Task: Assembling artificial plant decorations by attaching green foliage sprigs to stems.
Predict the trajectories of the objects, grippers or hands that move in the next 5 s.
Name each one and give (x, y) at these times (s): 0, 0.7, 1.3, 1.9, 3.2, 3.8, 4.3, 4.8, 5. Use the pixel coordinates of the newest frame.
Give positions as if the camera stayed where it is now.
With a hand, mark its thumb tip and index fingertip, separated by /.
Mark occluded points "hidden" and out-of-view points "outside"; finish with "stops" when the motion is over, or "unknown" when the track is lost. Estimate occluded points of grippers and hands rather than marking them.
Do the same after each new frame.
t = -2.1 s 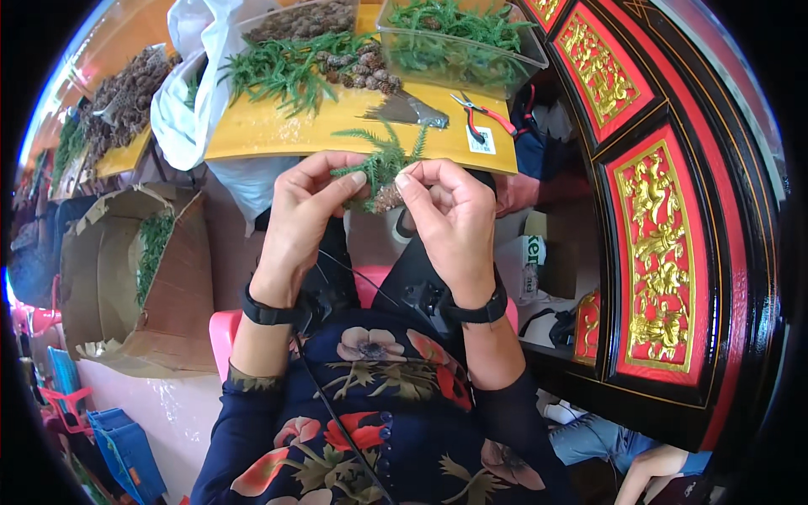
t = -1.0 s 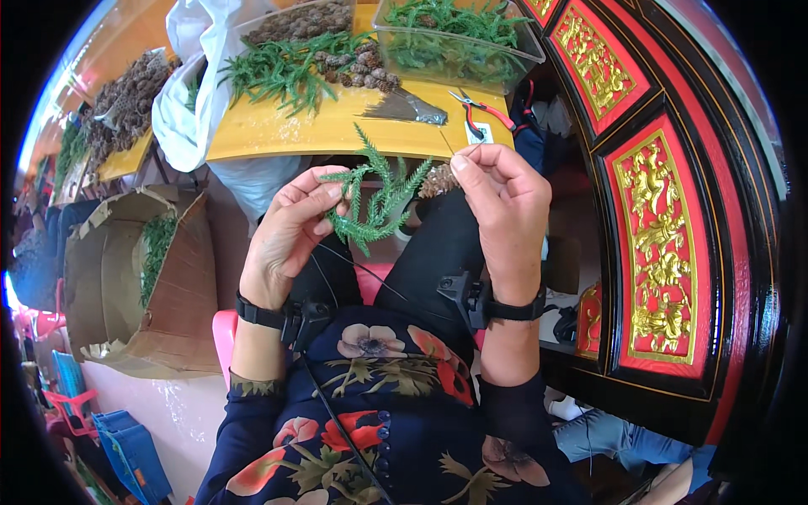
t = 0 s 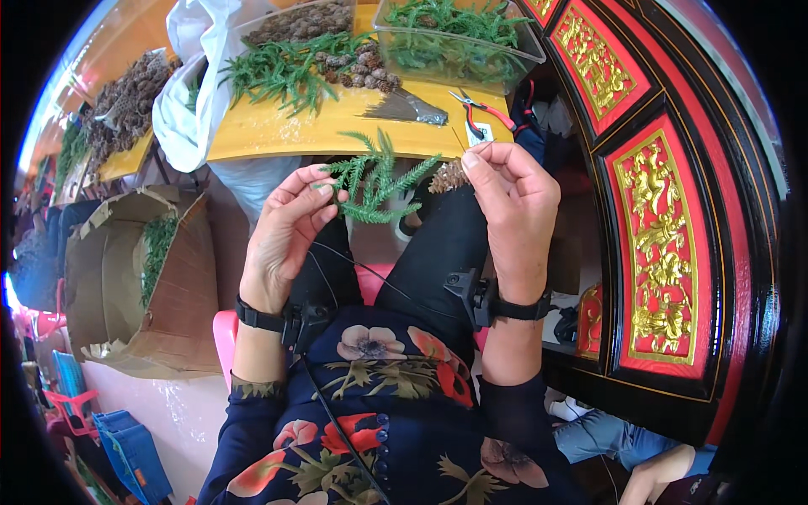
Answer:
green foliage sprig: (375, 183) (364, 175) (361, 183) (368, 188) (363, 161) (337, 164) (336, 183) (341, 184) (356, 189)
small pine cone on wire: (447, 177) (424, 187) (397, 204) (397, 209) (395, 202) (375, 205) (390, 207) (402, 209) (393, 230)
left hand: (323, 189)/(326, 170) (325, 186)/(331, 171) (327, 193)/(316, 164) (325, 194)/(324, 171) (343, 210)/(351, 206) (311, 223)/(320, 214) (306, 179)/(313, 170) (311, 200)/(312, 175) (309, 204)/(317, 182)
right hand: (469, 159)/(470, 161) (441, 170)/(444, 168) (412, 186)/(415, 184) (412, 191)/(415, 188) (416, 181)/(406, 179) (396, 183)/(389, 175) (343, 233)/(336, 225) (415, 202)/(416, 196) (404, 215)/(405, 209)

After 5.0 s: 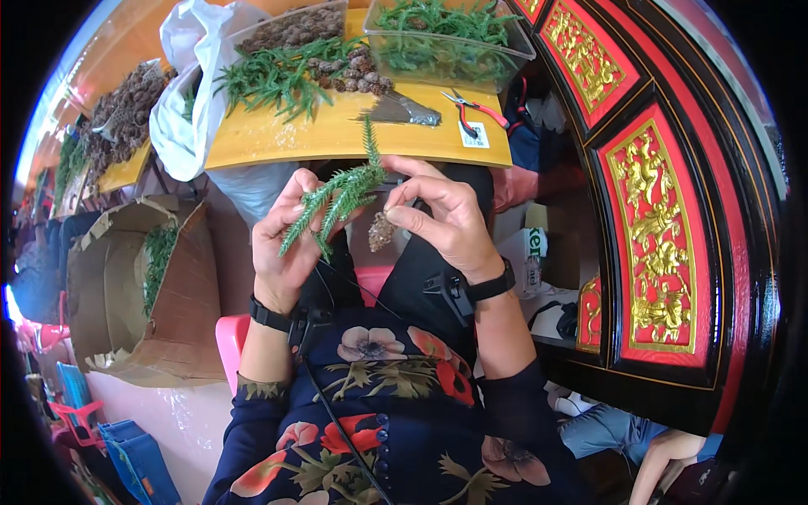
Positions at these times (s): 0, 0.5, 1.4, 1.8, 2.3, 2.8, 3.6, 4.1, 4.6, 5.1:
green foliage sprig: (343, 193) (358, 205) (347, 187) (345, 188) (374, 187) (387, 235) (378, 228) (374, 230) (365, 235) (364, 206)
small pine cone on wire: (380, 231) (385, 226) (408, 199) (400, 207) (391, 234) (412, 254) (411, 229) (405, 234) (404, 230) (376, 252)
left hand: (298, 209)/(305, 187) (334, 199)/(338, 182) (311, 189)/(326, 179) (307, 190)/(323, 182) (345, 202)/(355, 181) (373, 231)/(375, 214) (358, 219)/(359, 199) (353, 219)/(351, 205) (341, 214)/(332, 200) (348, 219)/(342, 199)
right hand: (390, 216)/(391, 210) (396, 218)/(399, 209) (426, 182)/(416, 182) (413, 191)/(401, 185) (396, 214)/(395, 213) (413, 242)/(416, 234) (419, 216)/(423, 211) (414, 217)/(417, 212) (415, 213)/(415, 211) (384, 242)/(386, 237)

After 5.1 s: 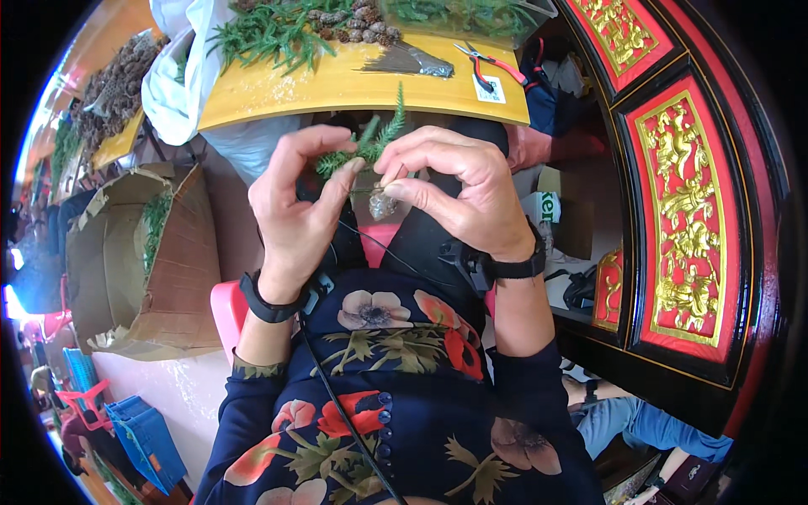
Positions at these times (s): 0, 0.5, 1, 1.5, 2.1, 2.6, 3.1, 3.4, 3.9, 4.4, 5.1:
green foliage sprig: (367, 146) (358, 126) (359, 125) (363, 126) (369, 125) (370, 125) (382, 142) (385, 146) (385, 162) (382, 165) (375, 138)
small pine cone on wire: (383, 203) (404, 192) (398, 205) (400, 211) (405, 211) (398, 201) (401, 180) (403, 180) hidden hidden (370, 168)
left hand: (347, 164)/(339, 137) (355, 185)/(363, 177) (347, 181)/(360, 175) (343, 180)/(357, 175) (342, 177)/(357, 177) (349, 160)/(341, 151) (314, 130)/(337, 134) (301, 124)/(344, 133) (350, 149)/(372, 147) (356, 152)/(378, 151) (343, 156)/(351, 156)
right hand: (393, 191)/(395, 185) (416, 177)/(421, 174) (408, 196)/(410, 185) (408, 202)/(411, 192) (415, 199)/(418, 191) (411, 185)/(413, 180) (411, 160)/(415, 156) (417, 156)/(421, 155) (404, 162)/(412, 161) (400, 162)/(405, 155) (378, 173)/(374, 155)

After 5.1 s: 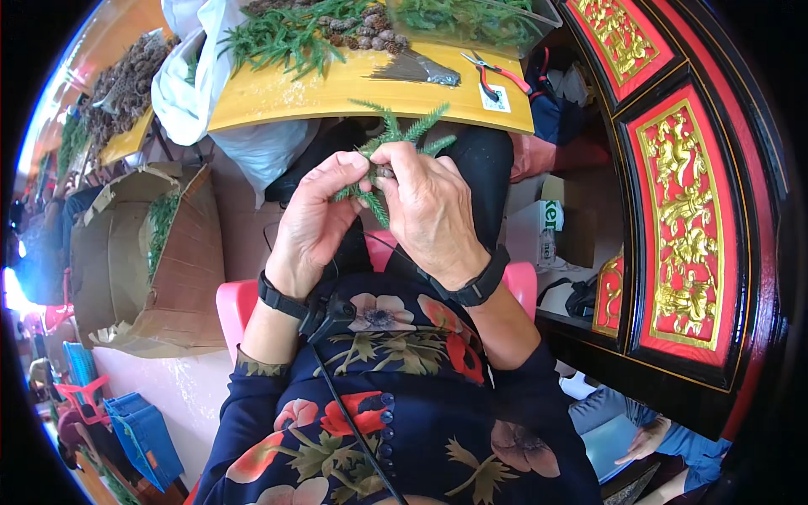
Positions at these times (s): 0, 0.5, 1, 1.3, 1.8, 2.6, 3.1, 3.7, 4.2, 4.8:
green foliage sprig: (385, 145) (363, 148) (358, 200) (327, 218) (310, 223) (321, 235) (306, 259) (302, 259) (318, 223) (318, 253)
small pine cone on wire: (380, 173) (357, 193) (332, 216) (317, 231) (310, 239) (299, 250) (273, 258) (267, 254) (272, 250) (278, 245)
left hand: (355, 161)/(361, 162) (349, 175)/(344, 171) (340, 195)/(345, 194) (312, 209)/(318, 205) (297, 218)/(297, 212) (302, 224)/(309, 220) (281, 214)/(291, 218) (273, 213)/(289, 214) (297, 206)/(301, 203) (283, 201)/(299, 203)
right hand: (387, 178)/(384, 161) (373, 186)/(378, 170) (359, 186)/(356, 175) (326, 204)/(327, 194) (304, 203)/(310, 200) (313, 202)/(305, 196) (295, 216)/(284, 197) (303, 202)/(277, 201) (321, 209)/(309, 190) (324, 193)/(291, 188)

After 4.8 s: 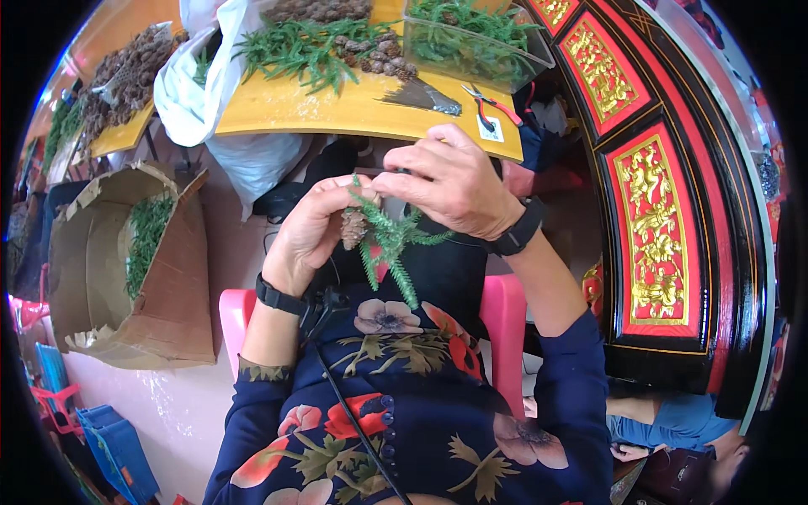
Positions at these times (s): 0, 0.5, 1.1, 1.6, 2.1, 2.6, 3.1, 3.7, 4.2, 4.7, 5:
green foliage sprig: (391, 236) (390, 196) (387, 182) (376, 181) (375, 213) (380, 204) (362, 193) (359, 195) (366, 211) (359, 188) (363, 184)
small pine cone on wire: (353, 227) (355, 212) (356, 196) (348, 196) (341, 218) (349, 214) (337, 202) (332, 199) (335, 207) hidden hidden
red-handled pliers: (487, 106) (487, 106) (475, 107) (453, 118) (399, 174) (400, 173) (389, 181) stops
left hand: (360, 190)/(372, 194) (378, 183)/(374, 179) (355, 176)/(360, 172) (347, 174)/(350, 166) (344, 182)/(352, 177) (357, 181)/(358, 178) (340, 175)/(343, 172) (331, 175)/(340, 168) (342, 177)/(351, 175) (344, 174)/(346, 177) (344, 169)/(347, 171)
right hand: (402, 186)/(383, 177) (407, 176)/(399, 167) (468, 121)/(489, 105) (448, 136)/(451, 126) (416, 185)/(403, 159) (420, 188)/(413, 169) (407, 199)/(407, 187) (407, 201)/(407, 185) (413, 198)/(408, 178) (410, 202)/(411, 185) (405, 206)/(409, 190)

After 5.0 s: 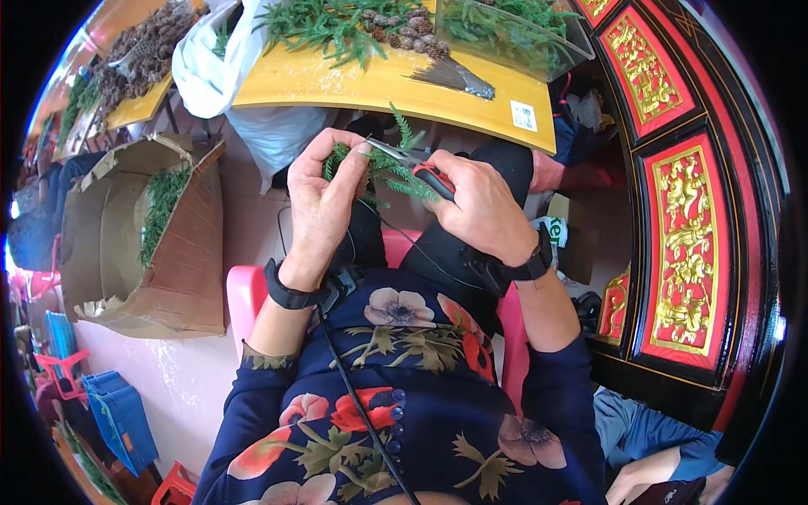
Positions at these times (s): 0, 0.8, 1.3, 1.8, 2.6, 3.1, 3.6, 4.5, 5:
green foliage sprig: (385, 167) (362, 168) (346, 163) (363, 161) (380, 168) (383, 170) (374, 170) (352, 170) (352, 171)
red-handled pliers: (417, 167) (388, 140) (382, 142) (389, 146) (405, 157) (407, 160) (401, 159) stops
left hand: (365, 149)/(367, 152) (341, 145)/(348, 140) (323, 146)/(327, 135) (332, 142)/(338, 133) (351, 144)/(359, 139) (355, 144)/(360, 141) (348, 150)/(332, 116) (332, 161)/(305, 121) (335, 160)/(298, 118)
right hand: (432, 195)/(438, 178) (424, 149)/(422, 135) (412, 171)/(415, 144) (417, 179)/(410, 151) (435, 192)/(425, 167) (434, 194)/(429, 172) (443, 203)/(435, 172) (417, 186)/(413, 166) (422, 185)/(417, 162)

